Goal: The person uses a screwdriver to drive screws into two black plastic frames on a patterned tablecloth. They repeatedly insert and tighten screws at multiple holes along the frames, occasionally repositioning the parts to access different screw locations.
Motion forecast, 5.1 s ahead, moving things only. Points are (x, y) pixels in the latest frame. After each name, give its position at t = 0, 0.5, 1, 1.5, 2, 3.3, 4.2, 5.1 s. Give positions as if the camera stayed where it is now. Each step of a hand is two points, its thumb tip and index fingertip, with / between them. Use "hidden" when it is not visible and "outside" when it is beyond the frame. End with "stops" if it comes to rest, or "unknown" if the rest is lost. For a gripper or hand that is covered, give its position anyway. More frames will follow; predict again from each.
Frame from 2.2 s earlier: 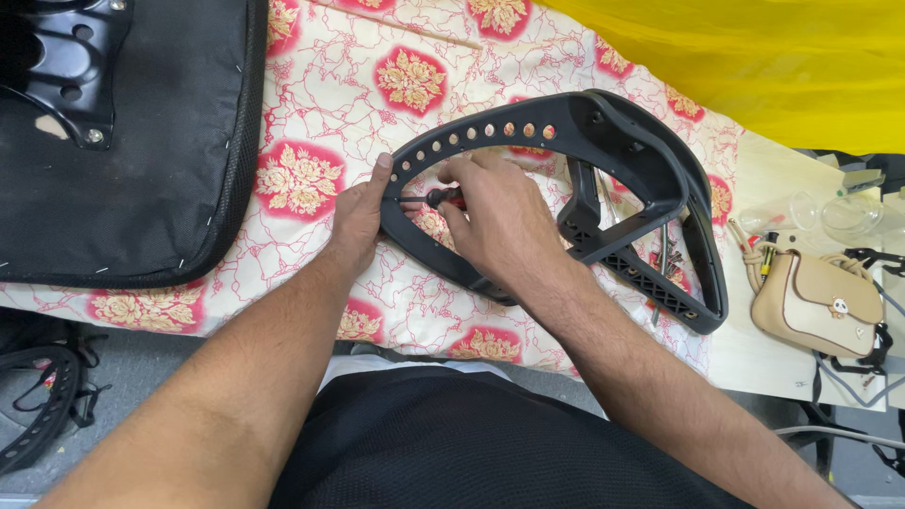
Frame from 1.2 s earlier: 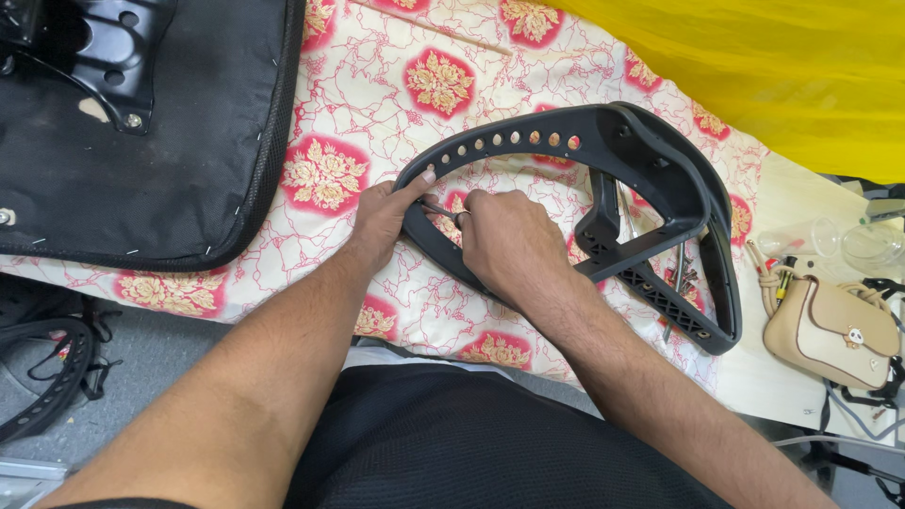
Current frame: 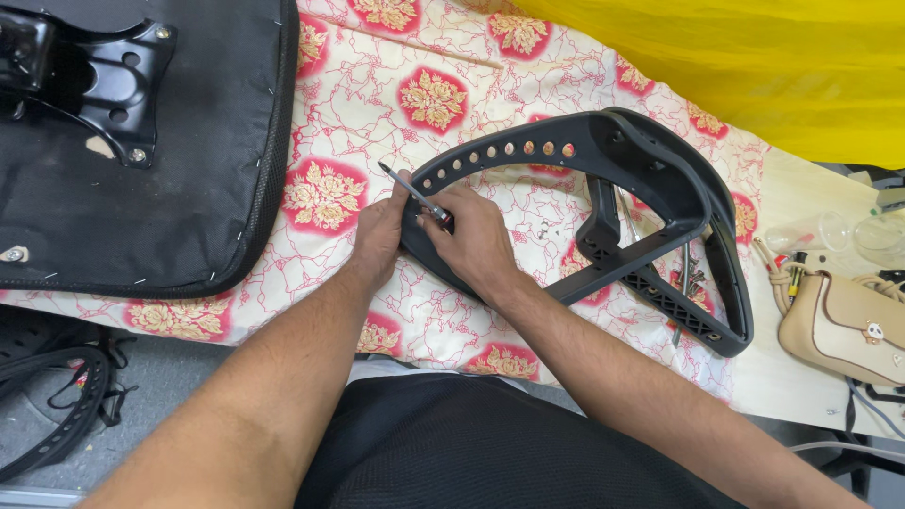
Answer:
screwdriver with black and red handle: (433, 211) (421, 215) (421, 203) (412, 204) (409, 205) (505, 213) (595, 212) (569, 207)
right hand: (423, 220)/(422, 199) (416, 223)/(419, 215) (420, 218)/(425, 208) (414, 221)/(422, 206) (412, 222)/(423, 206) (486, 228)/(493, 223) (566, 207)/(567, 209) (557, 225)/(561, 219)

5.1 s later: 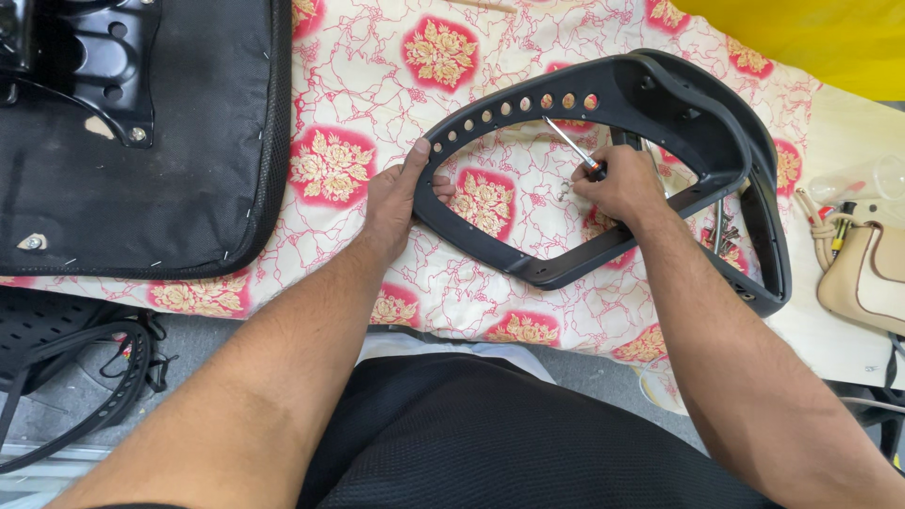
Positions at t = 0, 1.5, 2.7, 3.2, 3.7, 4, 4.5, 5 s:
black plastic armrest frame with round holes: (602, 103) (597, 101) (622, 128) (640, 150) (629, 167) (627, 134) (654, 158) (650, 159)
screwdriver with black and red handle: (593, 167) (702, 105) (740, 169) (730, 121) (693, 126) (673, 134) (601, 172) (564, 199)
left hand: (422, 143)/(436, 170) (403, 135)/(429, 172) (425, 147)/(456, 162) (432, 108)/(464, 149) (427, 86)/(451, 135) (466, 97)/(487, 144) (477, 107)/(502, 154) (476, 126)/(499, 155)
right hand: (579, 187)/(584, 180) (662, 119)/(693, 94) (686, 163)/(706, 179) (704, 102)/(696, 107) (668, 115)/(659, 116) (651, 129)/(641, 125) (583, 170)/(572, 172) (568, 216)/(558, 188)

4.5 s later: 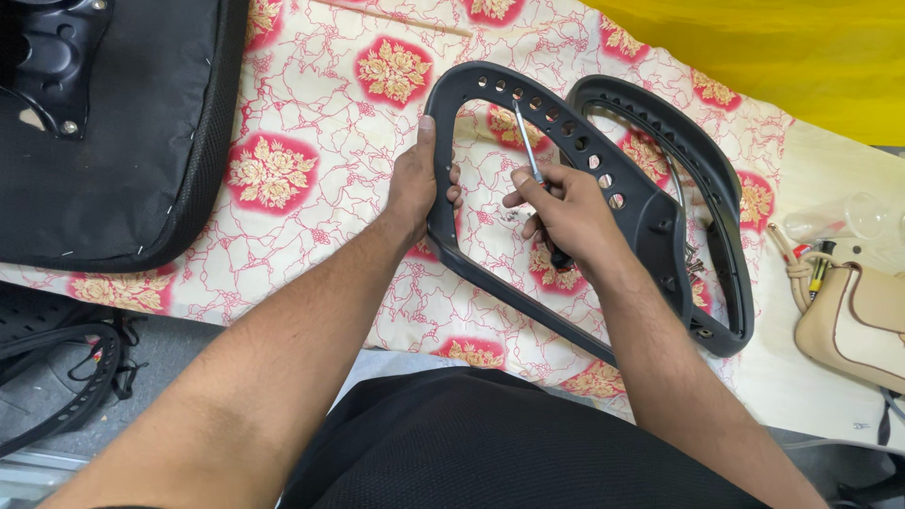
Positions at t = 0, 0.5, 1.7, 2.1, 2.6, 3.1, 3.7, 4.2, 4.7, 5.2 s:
screwdriver with black and red handle: (540, 184) (507, 210) (490, 201) (481, 187) (488, 179) (484, 171) (480, 172) (479, 176) (473, 178) (474, 168)
left hand: (421, 116)/(451, 164) (427, 136)/(454, 167) (451, 190)/(452, 167) (453, 188)/(452, 164) (455, 189)/(454, 171) (453, 190)/(457, 186) stops
right hand: (520, 180)/(514, 183) (507, 227)/(504, 199) (491, 203)/(500, 192) (482, 191)/(487, 168) (463, 175)/(479, 165) (456, 177)/(489, 169) (450, 160)/(483, 169) (455, 171)/(482, 171) (449, 185)/(469, 172) (457, 181)/(480, 164)

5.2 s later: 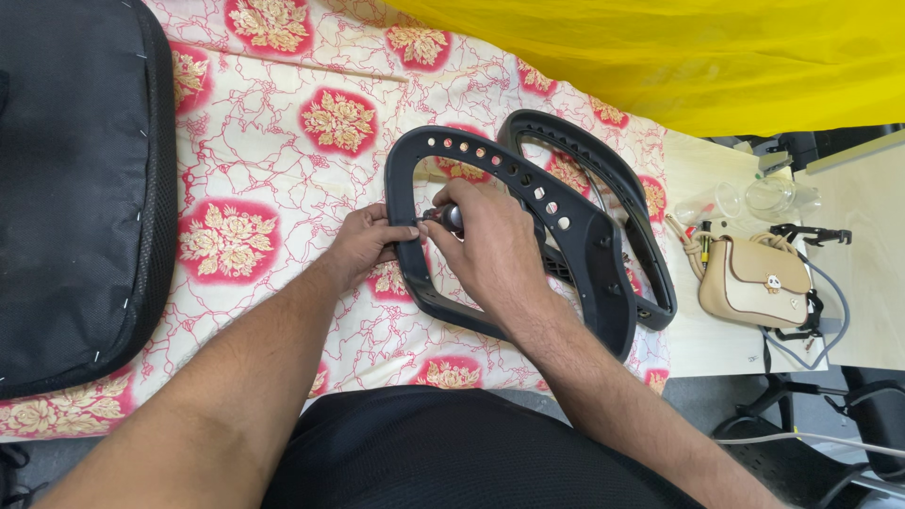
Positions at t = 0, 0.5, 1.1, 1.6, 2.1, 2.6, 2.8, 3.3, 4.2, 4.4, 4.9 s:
right hand: (427, 229)/(445, 210) (416, 215)/(439, 213) (428, 217)/(431, 186) (420, 216)/(432, 176) (427, 220)/(425, 183) (436, 197)/(441, 178) (435, 204)/(432, 187) (419, 217)/(432, 191) (419, 216)/(435, 181) (426, 207)/(438, 176) (431, 207)/(439, 182)

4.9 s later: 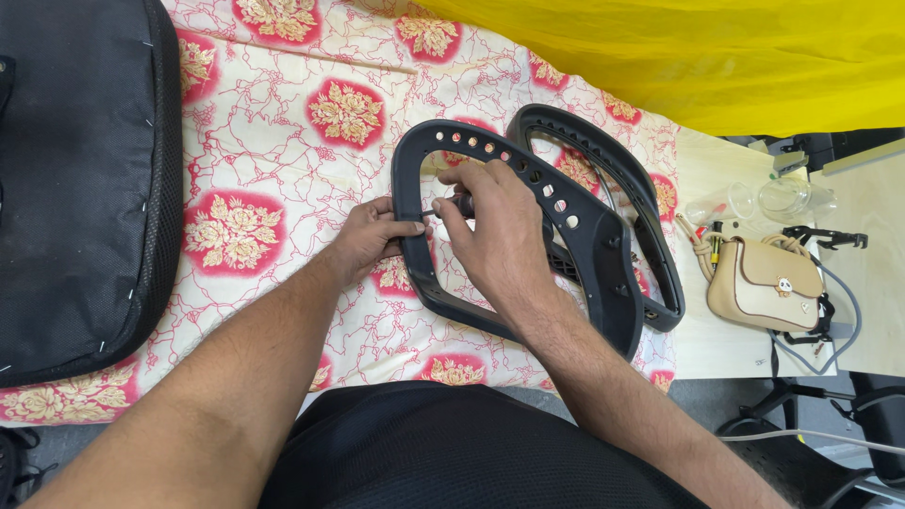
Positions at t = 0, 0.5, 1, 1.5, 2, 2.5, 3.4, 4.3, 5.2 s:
right hand: (440, 205)/(449, 180) (434, 222)/(429, 168) (446, 209)/(447, 179) (434, 194)/(450, 170) (450, 212)/(430, 171) (454, 208)/(455, 183) (446, 211)/(458, 175) (467, 222)/(459, 203) (462, 193)/(473, 202)

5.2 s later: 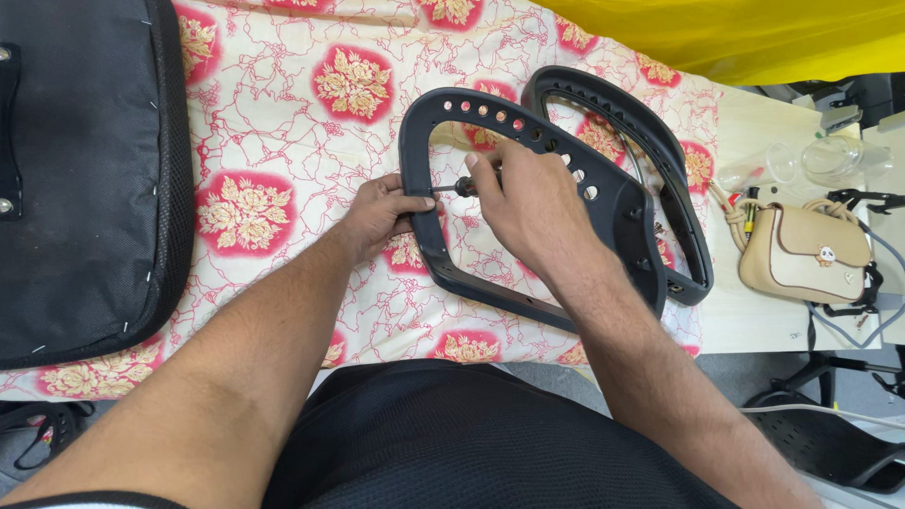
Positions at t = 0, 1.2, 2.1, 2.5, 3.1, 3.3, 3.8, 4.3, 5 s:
screwdriver with black and red handle: (467, 187) (462, 192) (461, 193) (463, 190) (464, 196) (465, 192) (461, 192) (460, 194) (471, 207)
right hand: (475, 168)/(488, 178) (472, 202)/(481, 173) (447, 201)/(468, 183) (471, 178)/(489, 131) (470, 181)/(480, 169) (475, 202)/(478, 168) (463, 181)/(483, 157) (469, 189)/(481, 195) (480, 223)/(486, 199)

